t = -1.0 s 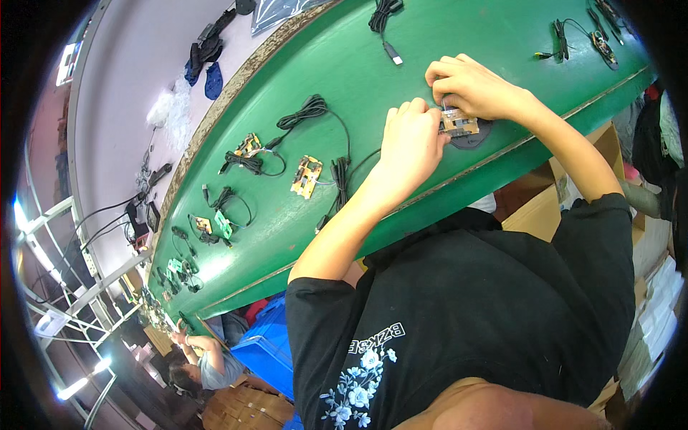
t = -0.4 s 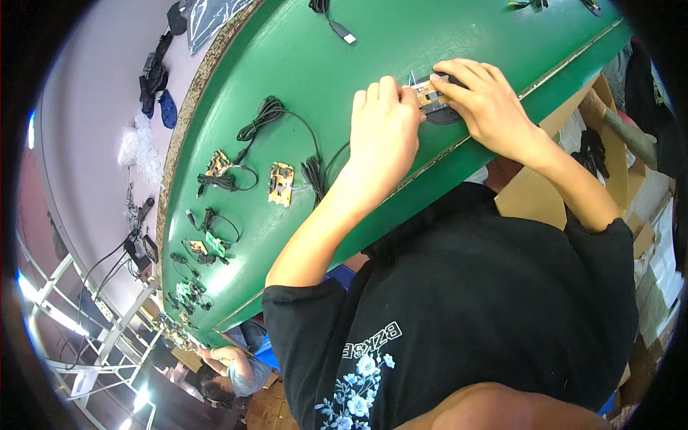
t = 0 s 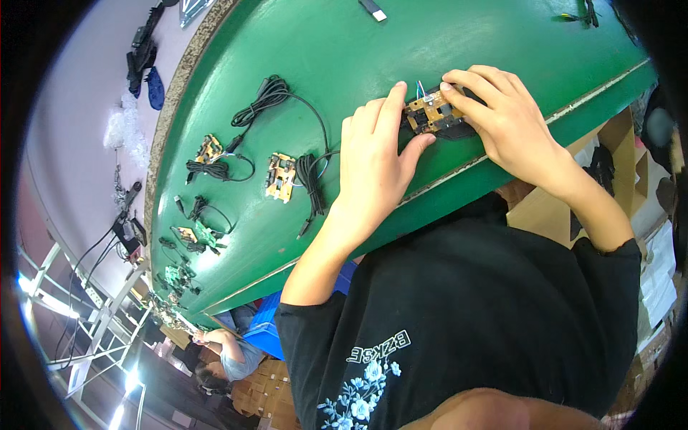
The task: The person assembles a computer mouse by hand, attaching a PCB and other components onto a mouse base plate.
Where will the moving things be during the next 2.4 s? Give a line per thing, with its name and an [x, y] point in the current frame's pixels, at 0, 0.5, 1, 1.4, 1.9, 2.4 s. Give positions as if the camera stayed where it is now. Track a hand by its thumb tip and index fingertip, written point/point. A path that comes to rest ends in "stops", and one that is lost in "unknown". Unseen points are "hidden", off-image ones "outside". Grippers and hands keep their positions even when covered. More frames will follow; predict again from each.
orange mouse circuit board with cable: [433, 113] [444, 112] [456, 108] [459, 106] [464, 105] [471, 101]
left hand: [424, 139]/[403, 90] [436, 139]/[416, 93] [439, 131]/[424, 98] [440, 131]/[426, 98] [442, 130]/[432, 96] [444, 130]/[439, 106]
right hand: [478, 114]/[450, 90] [486, 112]/[461, 87] [450, 76]/[428, 66] [452, 80]/[448, 79] [462, 80]/[458, 82] [508, 87]/[470, 63]

